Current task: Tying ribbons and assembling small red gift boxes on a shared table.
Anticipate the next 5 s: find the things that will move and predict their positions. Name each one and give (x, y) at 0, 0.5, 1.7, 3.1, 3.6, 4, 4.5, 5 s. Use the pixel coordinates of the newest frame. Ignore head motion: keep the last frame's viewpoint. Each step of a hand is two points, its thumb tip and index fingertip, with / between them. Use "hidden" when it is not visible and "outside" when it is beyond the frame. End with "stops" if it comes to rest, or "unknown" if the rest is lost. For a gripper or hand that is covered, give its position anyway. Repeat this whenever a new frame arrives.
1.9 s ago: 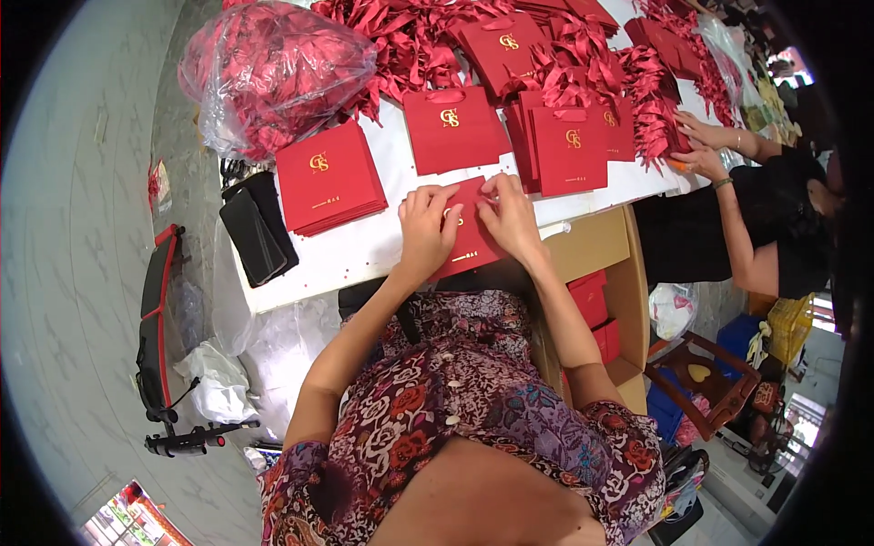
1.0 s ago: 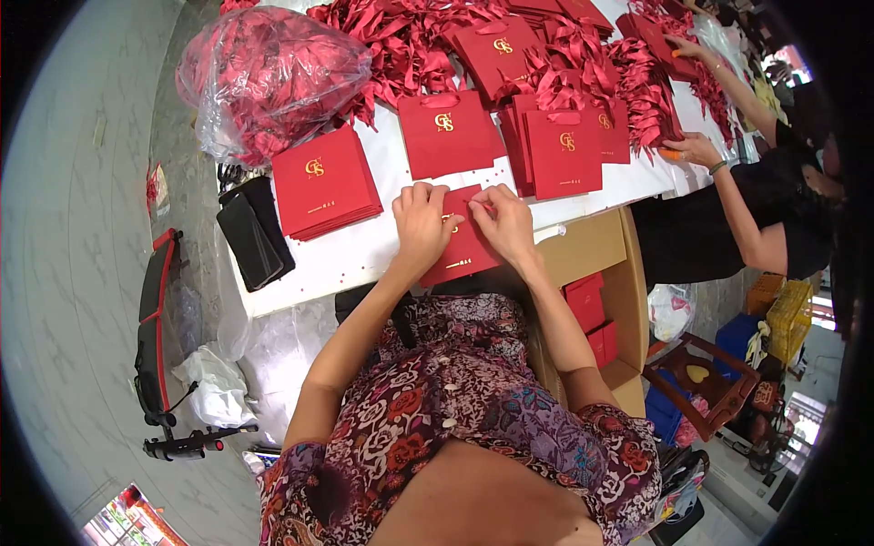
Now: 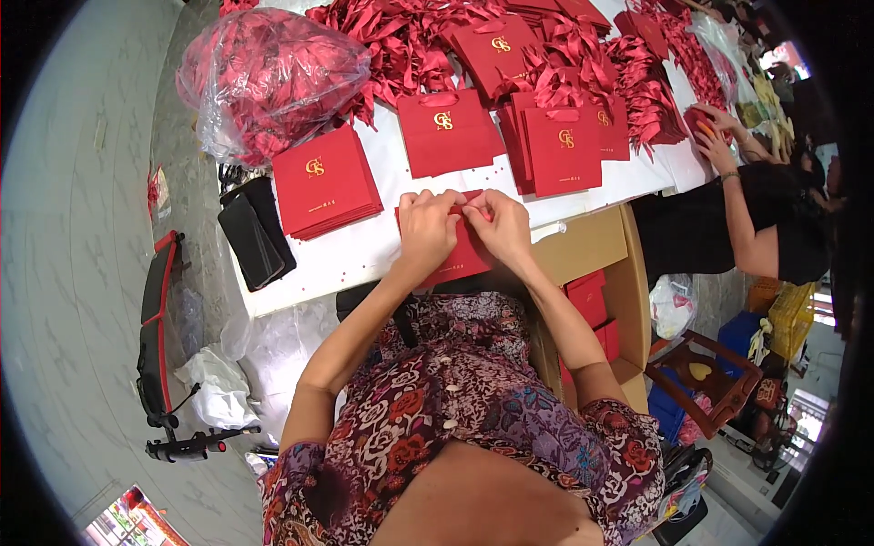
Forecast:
small red paper gift bag with gold logo: (451, 239) (435, 241) (435, 223) (450, 225) (461, 233) (465, 233) (458, 244) (451, 249)
red satin ribbon: (464, 209) (472, 233) (470, 214) (457, 185) (467, 190) (459, 187) (448, 195) (448, 221)
left hand: (458, 214)/(461, 202) (461, 223)/(464, 216) (465, 209)/(451, 187) (441, 220)/(417, 182) (433, 215)/(429, 199) (435, 214)/(434, 207) (437, 216)/(428, 208) (444, 222)/(440, 217)
right hand: (466, 212)/(475, 210) (476, 208)/(472, 206) (466, 194)/(467, 204) (455, 205)/(458, 199) (450, 213)/(456, 209) (446, 217)/(455, 214) (451, 206)/(454, 198) (441, 199)/(443, 203)

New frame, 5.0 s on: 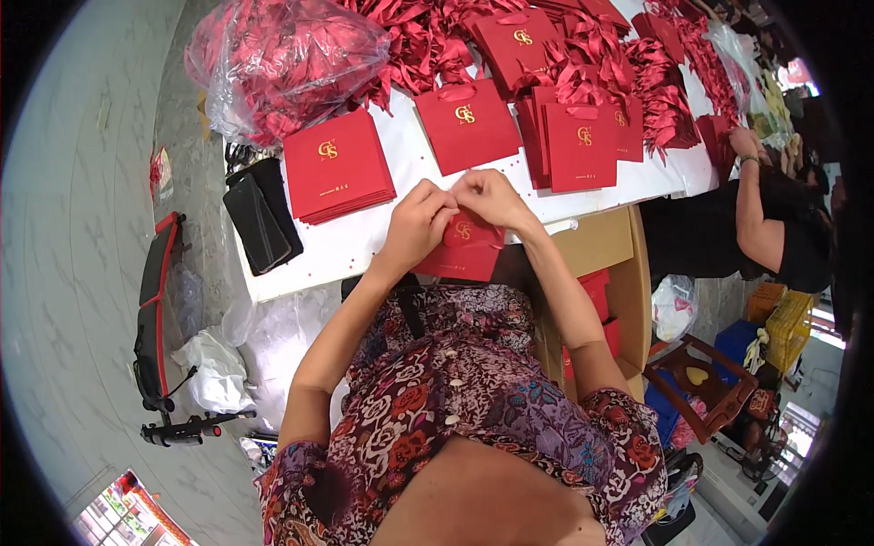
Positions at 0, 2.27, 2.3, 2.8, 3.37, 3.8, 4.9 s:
small red paper gift bag with gold logo: (462, 240) (450, 224) (451, 226) (456, 216) (455, 211) stops
red satin ribbon: (460, 212) (458, 137) stops
red satin ribbon: hidden hidden hidden hidden (424, 76) (415, 69) (464, 154)
left hand: (456, 212)/(452, 207) (437, 258)/(450, 215) (438, 259)/(451, 216) (473, 264)/(468, 213) (475, 255)/(465, 205) (479, 254)/(468, 205) (463, 208)/(466, 201)
right hand: (453, 189)/(455, 193) (477, 98)/(473, 102) (471, 95)/(469, 98) (420, 85)/(426, 85) (419, 82)/(428, 79) (418, 72)/(426, 73) (507, 218)/(510, 215)

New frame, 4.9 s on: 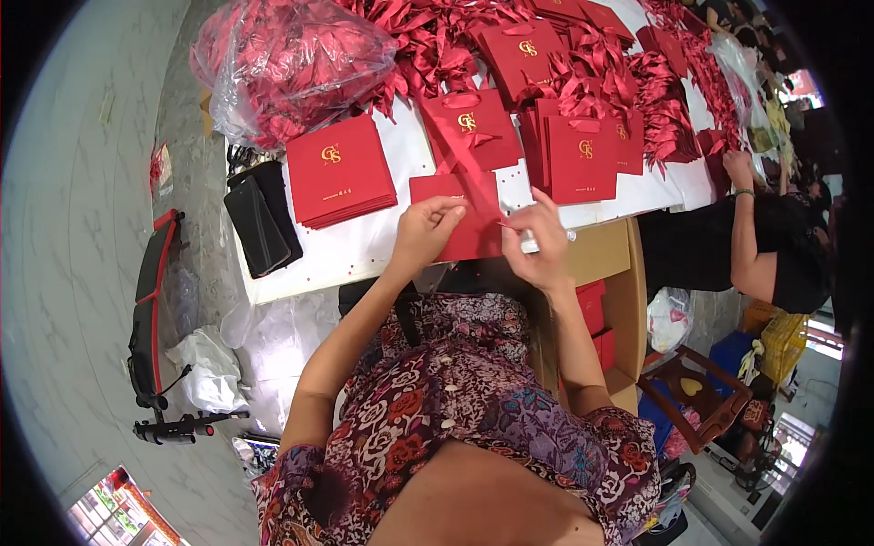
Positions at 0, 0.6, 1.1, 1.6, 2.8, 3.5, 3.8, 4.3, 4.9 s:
red satin ribbon: (467, 164) (479, 196) (477, 192) (505, 217) (462, 183) (451, 180) stops
red satin ribbon: hidden (427, 101) (439, 129) (442, 116) (425, 103) (415, 106) (420, 103) stops
left hand: (464, 217)/(467, 210) (443, 145)/(463, 150) (428, 111)/(447, 115) (430, 108)/(446, 109) (439, 132)/(442, 130) (426, 128)/(433, 134) (433, 129)/(436, 131) (442, 127)/(448, 132) (443, 125)/(446, 131)
right hand: (507, 229)/(511, 226) (520, 265)/(530, 257) (517, 253)/(518, 252) (600, 314)/(587, 304) (470, 137)/(462, 132) (471, 111)/(465, 118) (449, 129)/(445, 139) (452, 127)/(446, 136) (454, 125)/(446, 131)

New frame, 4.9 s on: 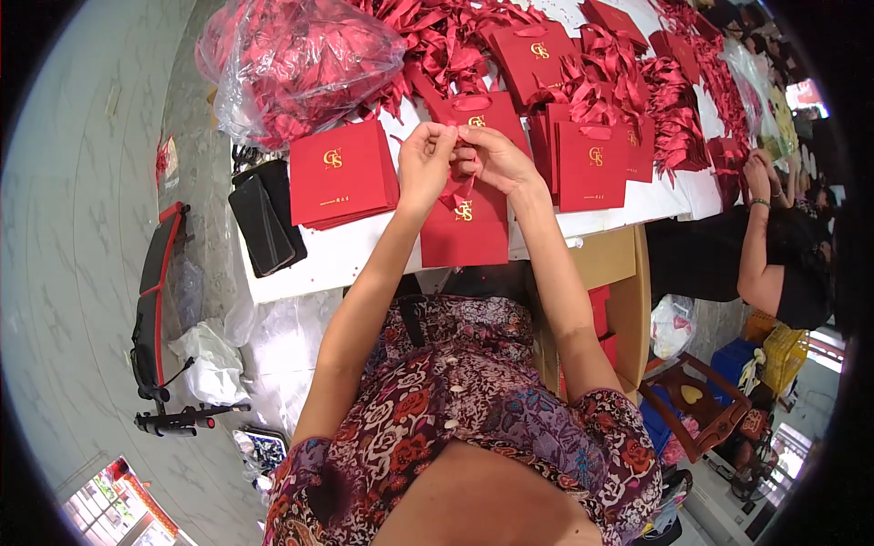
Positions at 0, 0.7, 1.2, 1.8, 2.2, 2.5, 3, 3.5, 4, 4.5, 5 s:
red satin ribbon: (459, 183) (458, 184) (458, 175) (454, 173) (455, 169) (459, 174) (457, 171) (462, 180) (465, 187) (592, 291) (484, 211)
red satin ribbon: (429, 100) (429, 102) (430, 106) (427, 100) (428, 100) (422, 103) (426, 105) (425, 105) (431, 108) (442, 125) (416, 134)
left hand: (451, 128)/(454, 134) (443, 130)/(451, 137) (444, 129)/(451, 136) (439, 121)/(447, 128) (440, 119)/(449, 127) (429, 127)/(432, 129) (438, 131)/(441, 131) (436, 131)/(442, 132) (447, 141)/(448, 131) (456, 168)/(442, 145) (487, 206)/(486, 195)
right hand: (463, 128)/(454, 134) (457, 129)/(451, 138) (457, 132)/(454, 143) (454, 124)/(451, 133) (461, 116)/(454, 123) (472, 120)/(455, 119) (452, 132)/(450, 135) (453, 133)/(454, 143) (460, 137)/(459, 147) (658, 272)/(648, 291) (489, 207)/(491, 190)

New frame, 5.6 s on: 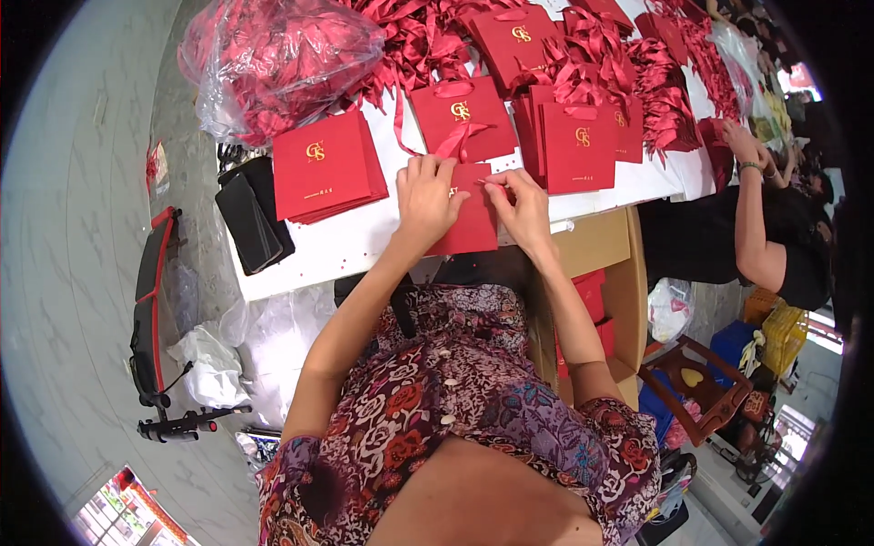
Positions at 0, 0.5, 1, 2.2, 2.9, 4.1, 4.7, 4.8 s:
small red paper gift bag with gold logo: (455, 212) (454, 225) (455, 228) (453, 232) (448, 211) (446, 213) (460, 218) (459, 219)
red satin ribbon: (489, 187) (481, 195) (475, 194) (501, 228) (491, 188) (475, 172) (489, 175) (490, 175)
left hand: (466, 189)/(457, 165) (466, 196)/(460, 177) (462, 194)/(459, 178) (478, 215)/(473, 202) (465, 174)/(454, 161) (434, 227)/(425, 199) (451, 205)/(441, 170) (451, 204)/(441, 172)
right hand: (490, 187)/(494, 182) (479, 193)/(486, 190) (474, 191)/(482, 185) (475, 178)/(468, 183) (484, 182)/(490, 196) (457, 204)/(458, 195) (461, 192)/(464, 184) (460, 193)/(463, 185)

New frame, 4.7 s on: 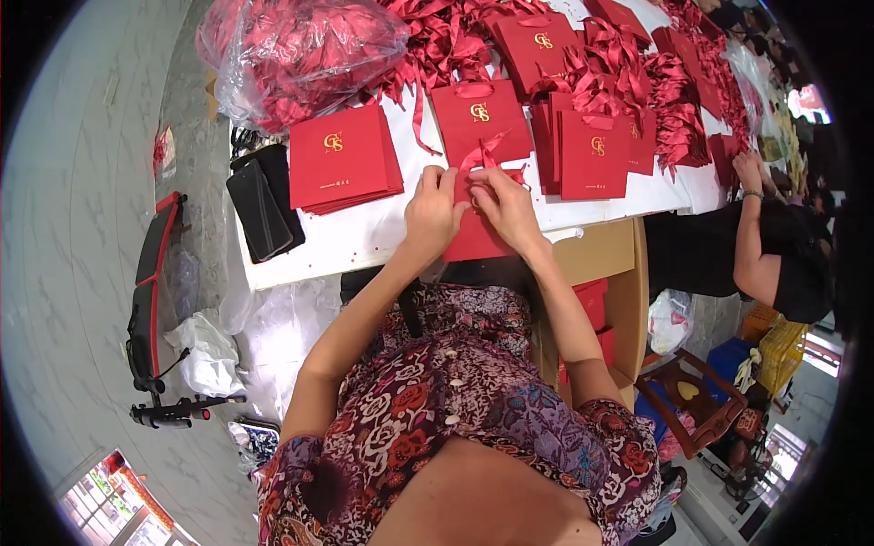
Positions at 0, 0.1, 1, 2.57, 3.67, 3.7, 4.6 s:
small red paper gift bag with gold logo: (471, 217) (471, 218) (480, 224) (474, 238) (475, 236) (476, 235) (469, 234)
red satin ribbon: (503, 176) (503, 176) (499, 186) (494, 224) (488, 203) (489, 203) (481, 191)
left hand: (463, 204)/(455, 169) (463, 203)/(455, 170) (453, 195)/(457, 186) (468, 210)/(465, 201) (469, 176)/(466, 172) (469, 177)/(466, 173) (466, 225)/(451, 191)
right hand: (474, 192)/(478, 183) (473, 192)/(476, 184) (468, 203)/(477, 200) (459, 189)/(461, 195) (482, 166)/(487, 168) (481, 167)/(485, 169) (496, 122)/(498, 126)

